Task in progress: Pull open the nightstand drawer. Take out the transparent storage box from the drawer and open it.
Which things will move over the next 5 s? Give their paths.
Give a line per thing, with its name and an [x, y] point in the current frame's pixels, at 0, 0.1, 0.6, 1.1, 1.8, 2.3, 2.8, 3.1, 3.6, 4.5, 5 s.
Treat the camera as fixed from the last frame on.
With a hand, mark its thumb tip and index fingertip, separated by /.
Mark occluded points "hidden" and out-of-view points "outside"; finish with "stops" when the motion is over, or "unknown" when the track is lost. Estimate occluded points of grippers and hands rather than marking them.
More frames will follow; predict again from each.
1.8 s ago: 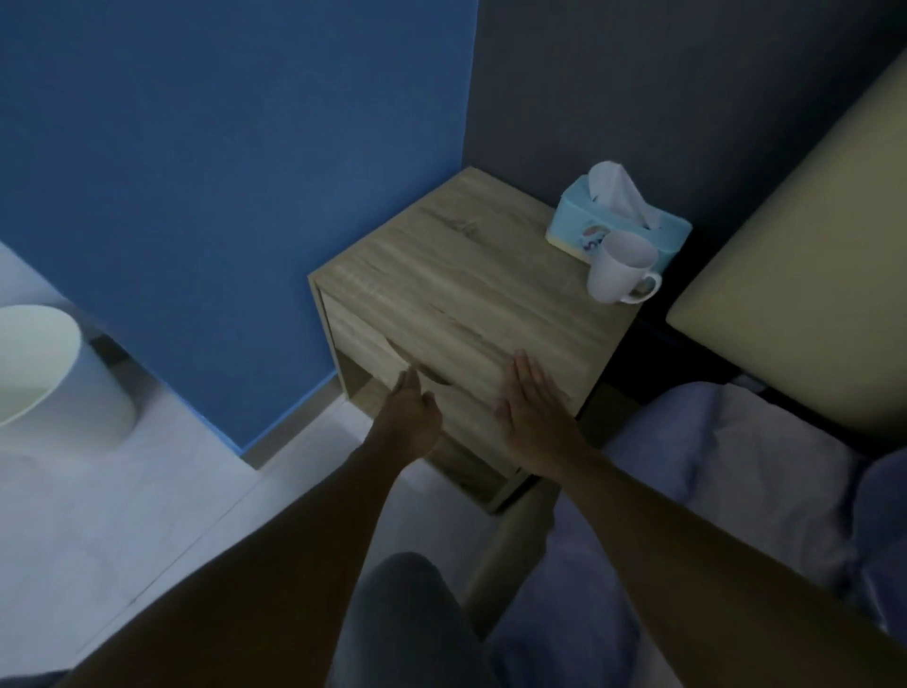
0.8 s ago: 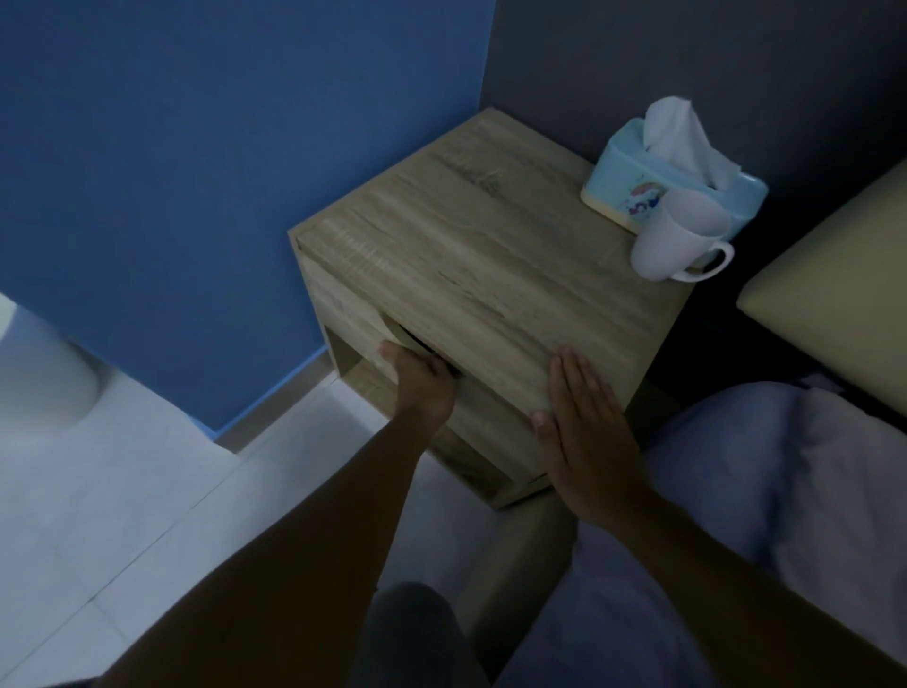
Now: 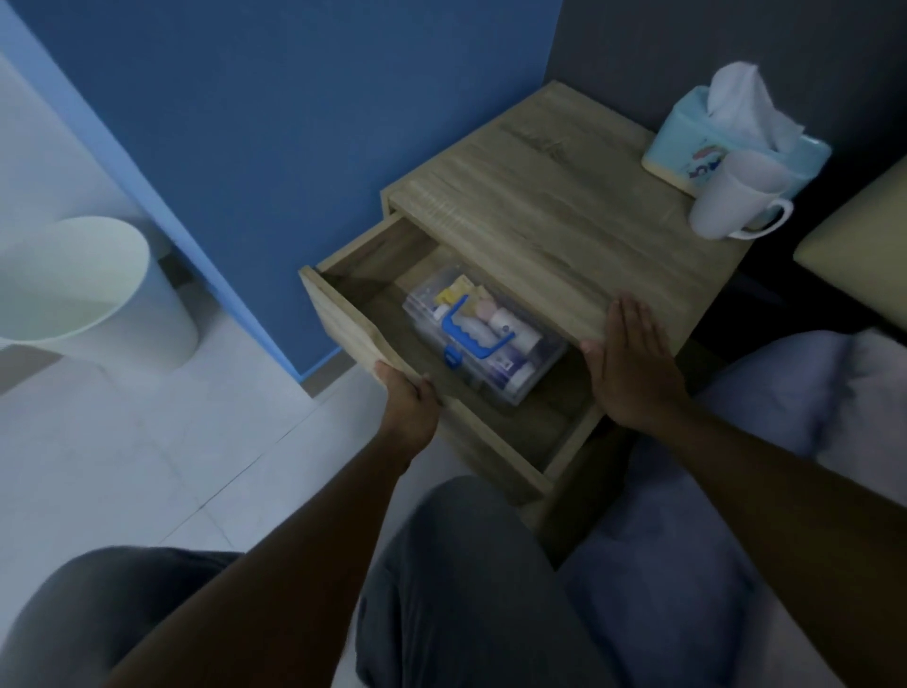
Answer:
wooden nightstand drawer: [432, 372] [427, 376] [418, 386] [450, 377] stops
transparent storage box with blue handle: [482, 335] [482, 335] [482, 335] [482, 335] [463, 346] [465, 338] [469, 201] [487, 128] [477, 146] [468, 134] [471, 129]
left hand: [434, 375]/[381, 353] [425, 381]/[375, 359] [415, 391]/[353, 354] [424, 325]/[403, 272] [422, 308]/[412, 314] [413, 296]/[403, 301] [375, 122]/[367, 129] [391, 84]/[392, 83] [408, 101]/[411, 109] [401, 160]/[395, 148] [441, 161]/[454, 177]
right hand: [589, 346]/[620, 309] [588, 343]/[620, 306] [589, 342]/[617, 305] [495, 381]/[541, 336] [463, 405]/[527, 346] [473, 408]/[513, 353] [490, 284]/[569, 207] [511, 210]/[578, 141] [504, 202]/[559, 147] [499, 179]/[535, 129] [497, 184]/[538, 134]

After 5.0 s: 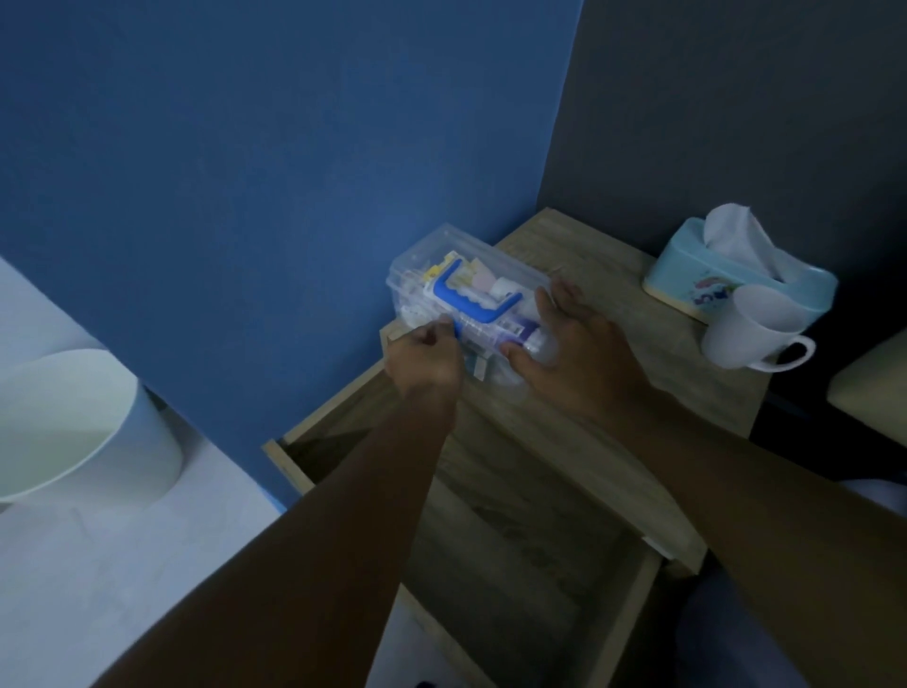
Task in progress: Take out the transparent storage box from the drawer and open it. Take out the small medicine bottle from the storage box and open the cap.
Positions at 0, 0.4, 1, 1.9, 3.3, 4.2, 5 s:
transparent storage box with blue handle: [475, 301] [474, 304] [476, 316] [487, 316] [478, 309] [485, 314] [485, 314]
small clear medicine bottle: hidden hidden hidden hidden [529, 286] [672, 355] [639, 393]
pink bottle cap: [474, 498] [474, 498] [474, 498] [474, 498] [527, 275] [698, 334] [658, 378]
left hand: [443, 315]/[456, 328] [440, 330]/[439, 331] [444, 358]/[426, 312] [432, 356]/[436, 279] [467, 319]/[469, 267] [647, 313]/[690, 341] [624, 374]/[655, 393]
right hand: [503, 341]/[541, 286] [503, 341]/[542, 284] [521, 322]/[536, 269] [625, 250]/[631, 212] [527, 289]/[513, 254] [668, 367]/[663, 294] [639, 382]/[662, 379]

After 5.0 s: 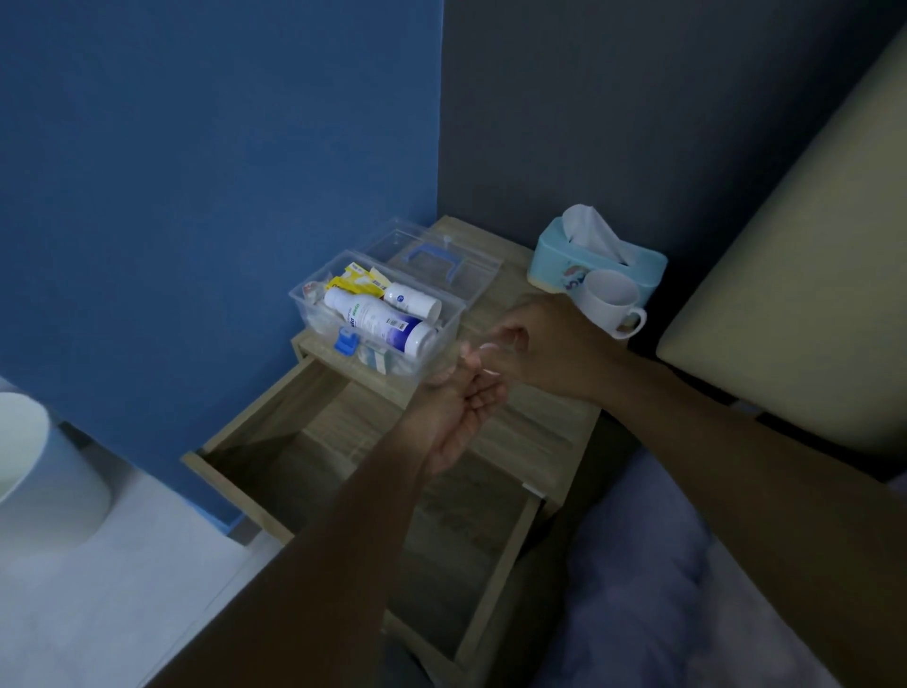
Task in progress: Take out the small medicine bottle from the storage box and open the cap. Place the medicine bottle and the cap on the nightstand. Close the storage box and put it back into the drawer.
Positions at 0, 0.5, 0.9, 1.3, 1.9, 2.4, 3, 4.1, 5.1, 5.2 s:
small clear medicine bottle: [485, 363] [489, 387] [488, 379] [497, 403] stops
pink bottle cap: [493, 349] [524, 361] [536, 418] stops
white mug: [607, 302] [607, 302] [607, 302] [607, 302] [607, 302] [607, 302] [601, 303] [542, 347] [524, 355] [524, 355]
left hand: [475, 349]/[502, 362] [477, 387]/[490, 374] [493, 383]/[495, 368] [505, 409]/[498, 390] [499, 424]/[477, 373] [483, 418]/[477, 379] [484, 415]/[478, 376] [482, 418]/[477, 377] [365, 383]/[373, 377] [320, 358]/[323, 350]
right hand: [472, 352]/[503, 350] [519, 368]/[520, 354] [527, 425]/[541, 418] [532, 435]/[550, 396] [537, 440]/[549, 402] [587, 336]/[596, 313] [579, 302]/[632, 276] [519, 358]/[575, 310] [459, 321]/[467, 275] [449, 312]/[459, 265]

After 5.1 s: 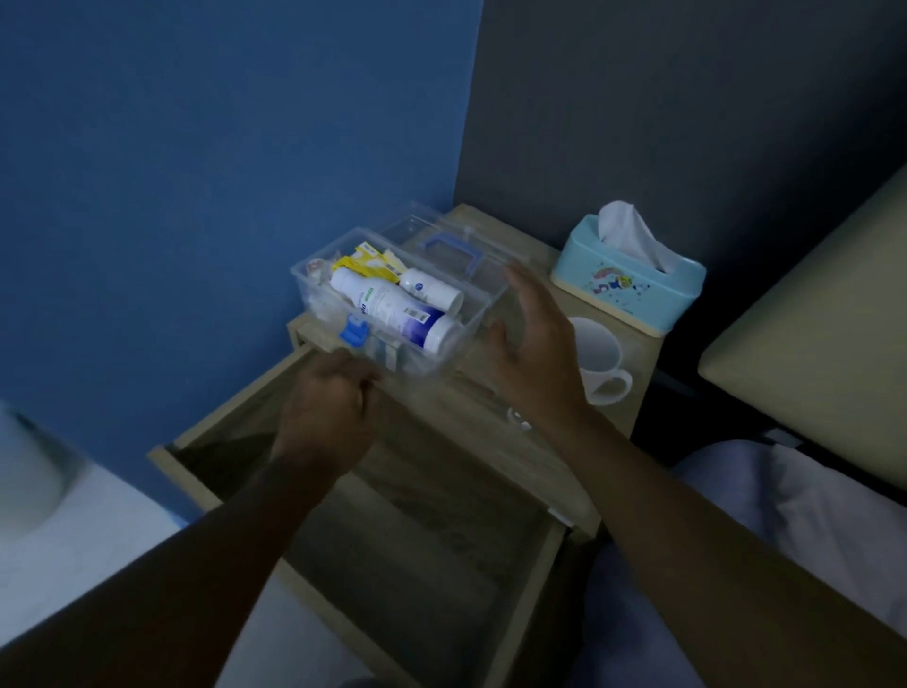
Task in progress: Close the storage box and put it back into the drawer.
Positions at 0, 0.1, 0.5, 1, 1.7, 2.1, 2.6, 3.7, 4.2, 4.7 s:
left hand: [375, 382]/[383, 376] [324, 348]/[328, 339] [331, 325]/[306, 272] [326, 333]/[305, 271] [317, 339]/[288, 291] [352, 336]/[343, 324] [358, 342]/[343, 316] [354, 308]/[343, 296] [341, 319]/[342, 314] [362, 343]/[353, 311]
right hand: [494, 317]/[507, 264] [480, 306]/[494, 253] [500, 270]/[505, 278] [523, 218]/[524, 210] [461, 341]/[453, 303] [423, 335]/[431, 305] [426, 337]/[433, 313] [424, 333]/[431, 310] [425, 334]/[432, 312] [429, 339]/[432, 312]

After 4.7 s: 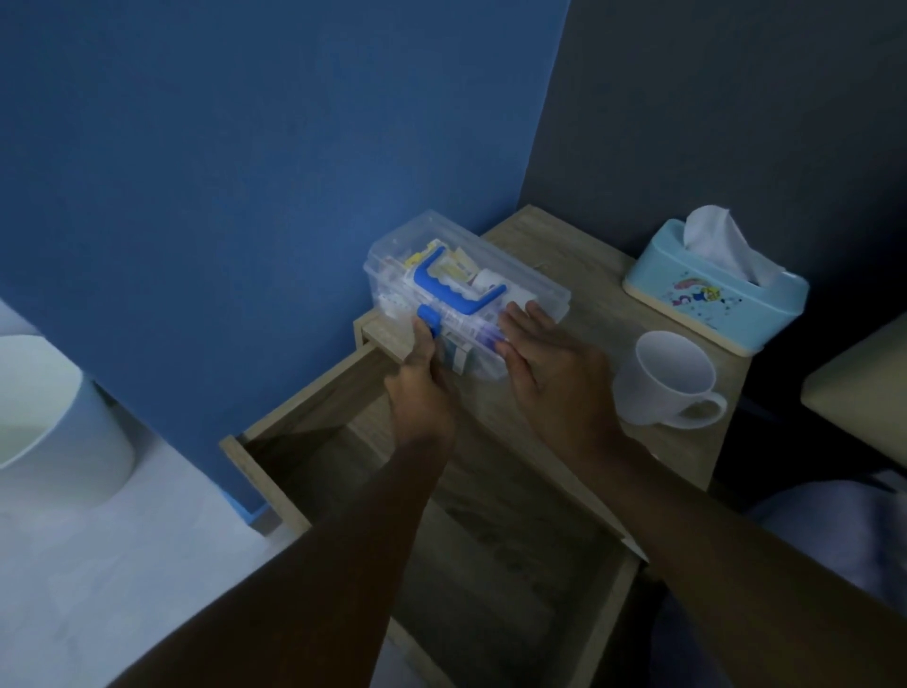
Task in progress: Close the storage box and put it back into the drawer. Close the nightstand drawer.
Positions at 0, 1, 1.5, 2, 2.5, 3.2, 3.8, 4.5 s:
wooden nightstand drawer: [437, 521] [437, 521] [437, 521] [437, 521] [437, 521] [437, 521] [409, 548] [426, 507]
transparent storage box with blue handle: [465, 292] [479, 285] [493, 298] outside [424, 615] [440, 569] outside outside
left hand: [434, 345]/[425, 311] [415, 242]/[392, 228] [396, 253]/[375, 239] [369, 381]/[348, 356] [392, 452]/[380, 444] [388, 469]/[371, 436] [377, 567]/[316, 479] [405, 538]/[363, 495]
right hand: [506, 346]/[510, 317] [505, 316]/[561, 279] [491, 356]/[557, 293] [449, 535]/[546, 464] [448, 581]/[509, 512] [460, 590]/[499, 510] [605, 575]/[611, 503] [599, 564]/[602, 495]

